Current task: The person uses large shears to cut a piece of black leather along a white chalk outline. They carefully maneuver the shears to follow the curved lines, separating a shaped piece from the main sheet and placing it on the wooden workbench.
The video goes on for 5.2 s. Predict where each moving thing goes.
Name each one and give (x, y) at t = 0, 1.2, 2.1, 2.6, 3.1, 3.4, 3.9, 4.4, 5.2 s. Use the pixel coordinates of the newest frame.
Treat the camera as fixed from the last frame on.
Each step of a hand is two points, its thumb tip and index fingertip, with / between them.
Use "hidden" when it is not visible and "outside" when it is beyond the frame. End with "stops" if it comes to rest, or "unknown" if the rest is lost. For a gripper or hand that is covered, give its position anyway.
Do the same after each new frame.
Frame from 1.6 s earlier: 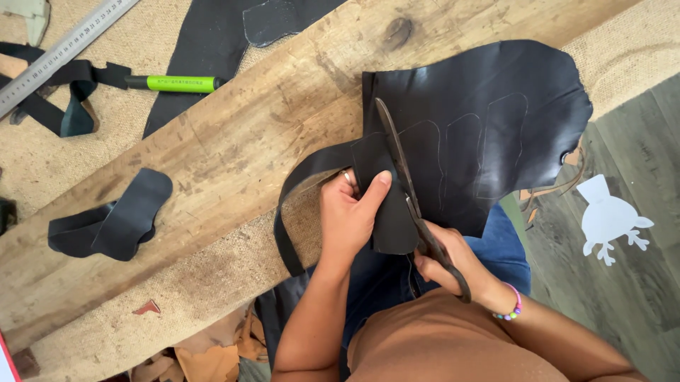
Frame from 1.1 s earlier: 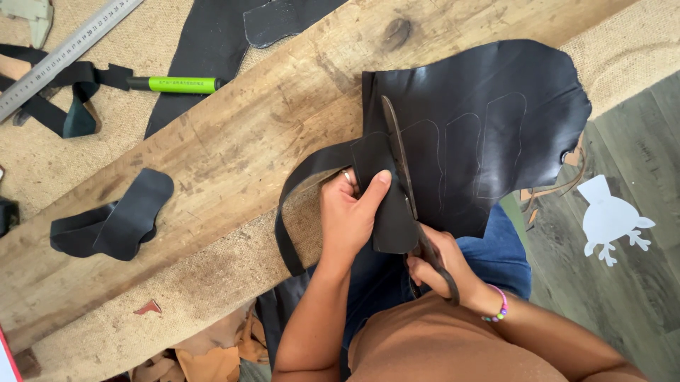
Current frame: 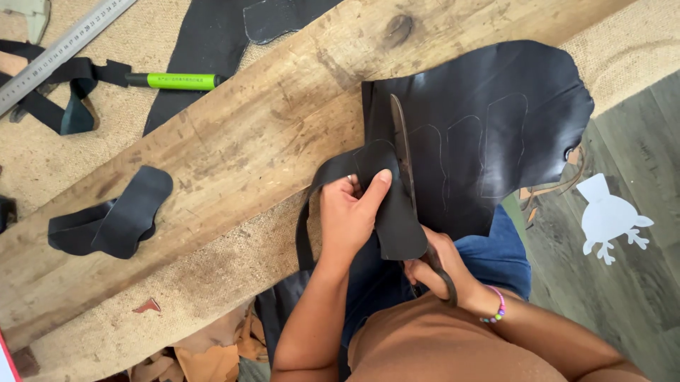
large metal shears: (412, 204) (411, 195) (410, 193) (408, 190) (408, 188) (408, 189) (410, 180) (411, 173) (416, 169)
black leather sheet with chalk outlines: (484, 131) (484, 132) (483, 129) (479, 132) (475, 131) (471, 132) (460, 129) (447, 131) (445, 127)
long black leather strip: (310, 193) (314, 198) (315, 197) (314, 202) (313, 201) (311, 202) (310, 209) stops
left hand: (386, 171)/(381, 195) (399, 172)/(395, 186) (400, 176)/(397, 188) (385, 169)/(388, 178) (384, 166)/(387, 166) (381, 167)/(384, 165) (380, 173)/(381, 170) (373, 172)/(383, 179) (373, 168)/(382, 169)
right hand: (409, 263)/(406, 266) (399, 260)/(401, 273) (394, 259)/(399, 283) (396, 257)/(396, 255) (395, 247)/(397, 258) (403, 249)/(410, 256) (422, 240)/(419, 236) (424, 237)/(419, 235) (441, 235)/(431, 224)

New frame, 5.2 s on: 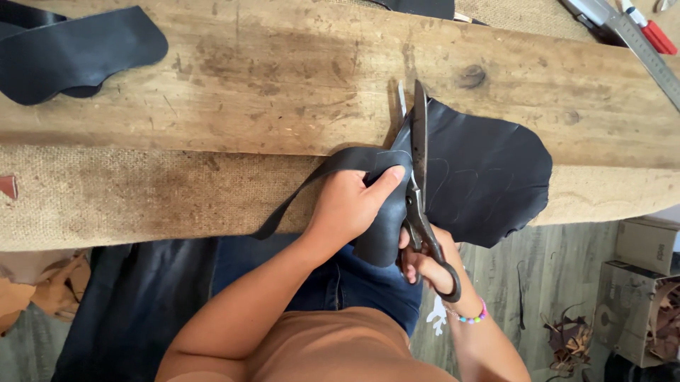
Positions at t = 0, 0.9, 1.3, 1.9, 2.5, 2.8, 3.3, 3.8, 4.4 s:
large metal shears: (415, 195) (420, 192) (424, 193) (425, 195) (427, 192) (418, 187) (513, 140) (501, 93) (549, 122)
black leather sheet with chalk outlines: (478, 175) (474, 174) (472, 174) (470, 178) (465, 170) (463, 170) (443, 204) (450, 195) (530, 124)
shaped black leather piece: (385, 210) (375, 218) (372, 219) (368, 225) (367, 224) (365, 228) (366, 192) (365, 206) (337, 246)
long black leather strip: (308, 180) (300, 183) (299, 185) (296, 186) (294, 186) (298, 182) (301, 198) (302, 207) (274, 242)
left hand: (398, 173)/(392, 178) (401, 168)/(397, 172) (401, 169)/(398, 170) (400, 179)/(398, 177) (398, 177)/(397, 175) (393, 179)/(393, 180) (394, 197)/(386, 181) (392, 220)/(388, 201) (341, 246)/(339, 199)
right hand: (407, 261)/(402, 248) (421, 259)/(412, 245) (435, 260)/(427, 249) (431, 252)/(436, 245) (441, 249)/(445, 243) (429, 245)/(435, 233) (438, 179)/(459, 164) (444, 150)/(488, 130) (485, 168)/(456, 171)

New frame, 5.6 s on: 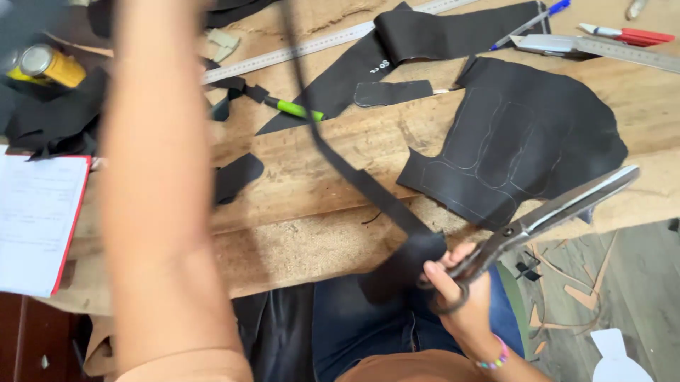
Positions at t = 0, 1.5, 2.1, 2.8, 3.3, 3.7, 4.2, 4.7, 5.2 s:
large metal shears: (512, 233) (399, 249) (400, 243) (408, 235) (405, 234) (403, 235) (403, 235) (405, 238) (404, 245)
shaped black leather piece: (404, 267) (348, 215) (360, 227) (361, 227) (360, 226) (359, 224) (359, 223) (355, 222) (350, 225)
right hand: (427, 269)/(454, 262) (405, 314)/(389, 285) (405, 301)/(386, 277) (420, 294)/(394, 270) (416, 293)/(392, 270) (413, 292)/(390, 269) (415, 292)/(392, 273) (417, 297)/(398, 280) (418, 304)/(398, 289)

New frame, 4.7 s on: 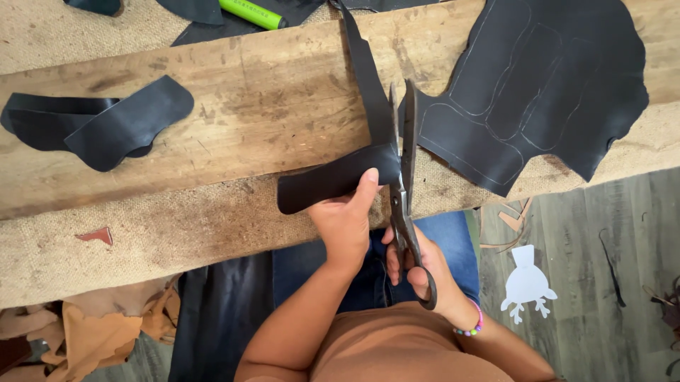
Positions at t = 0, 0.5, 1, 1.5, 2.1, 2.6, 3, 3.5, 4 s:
large metal shears: (401, 197) (395, 204) (391, 206) (392, 209) (394, 206) (392, 206) (394, 206) (396, 210) (399, 215)
shaped black leather piece: (337, 177) (329, 180) (333, 182) (333, 182) (323, 177) stops
long black leather strip: (365, 72) (355, 80) (343, 82) (361, 81) (345, 89) stops
left hand: (373, 171)/(364, 170) (367, 182)/(358, 166) (295, 154)/(285, 120) (369, 71)/(352, 20) (355, 200)/(367, 182) (365, 214)/(373, 190) (366, 207)/(372, 189) stops
right hand: (423, 277)/(386, 243) (419, 281)/(383, 250) (418, 276)/(383, 250) (421, 279)/(384, 254) (430, 273)/(391, 256) (429, 281)/(389, 251) (429, 277)/(394, 256) (424, 282)/(399, 261) (414, 294)/(399, 259)

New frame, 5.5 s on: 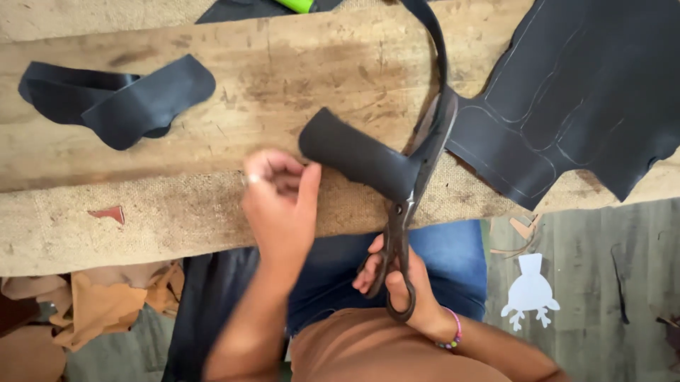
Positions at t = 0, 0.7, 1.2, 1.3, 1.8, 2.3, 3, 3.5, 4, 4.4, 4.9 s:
large metal shears: (404, 207) (395, 257) (411, 243) (401, 235) (383, 198) (384, 192) (390, 196) (395, 199) (400, 203) (395, 212) (393, 205)
shaped black leather piece: (358, 155) (303, 148) (353, 149) (351, 148) (337, 125) (337, 123) (340, 125) (342, 126) (342, 127) (349, 140) (349, 141)
long black leather strip: (441, 58) (402, 73) (418, 75) (419, 71) (421, 54) stops
left hand: (311, 167)/(293, 169) (318, 184)/(310, 197) (354, 189)/(340, 196) (354, 191)/(340, 197) (327, 170)/(300, 147) (329, 168)/(342, 158) (331, 170)/(341, 160) (335, 171)/(345, 162) (338, 171)/(347, 160) (346, 180)/(358, 169) (344, 184)/(359, 171)
right hand: (395, 277)/(372, 251) (431, 300)/(406, 295) (449, 319)/(410, 282) (431, 309)/(398, 272) (408, 268)/(384, 250) (417, 261)/(385, 250) (420, 260)/(393, 251) (418, 265)/(401, 259) (413, 273)/(404, 256) (413, 283)/(396, 260) (417, 273)/(397, 260)

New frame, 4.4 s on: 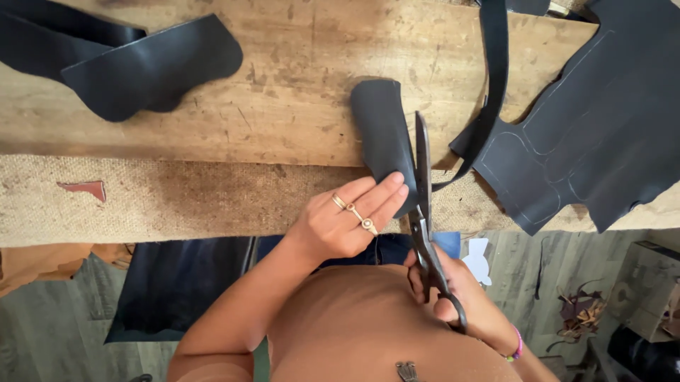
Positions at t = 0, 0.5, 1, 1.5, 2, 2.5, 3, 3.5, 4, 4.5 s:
shaped black leather piece: (384, 143) (382, 144) (383, 144) (377, 177) (384, 177) (383, 175) (381, 175) (384, 182) stops
left hand: (393, 201)/(405, 189) (388, 203)/(403, 190) (386, 201)/(403, 188) (382, 202)/(366, 202) (390, 191)/(358, 219) (388, 190)/(354, 217) (390, 187)/(380, 202) (392, 184)/(365, 210) (392, 184)/(383, 202) (394, 189)/(385, 202)
right hand: (443, 309)/(407, 267) (451, 302)/(410, 268) (439, 302)/(411, 266) (431, 309)/(405, 271) (442, 310)/(402, 265) (435, 308)/(408, 265) (428, 305)/(409, 263) (438, 301)/(402, 255) (431, 302)/(405, 259) (435, 299)/(395, 250)

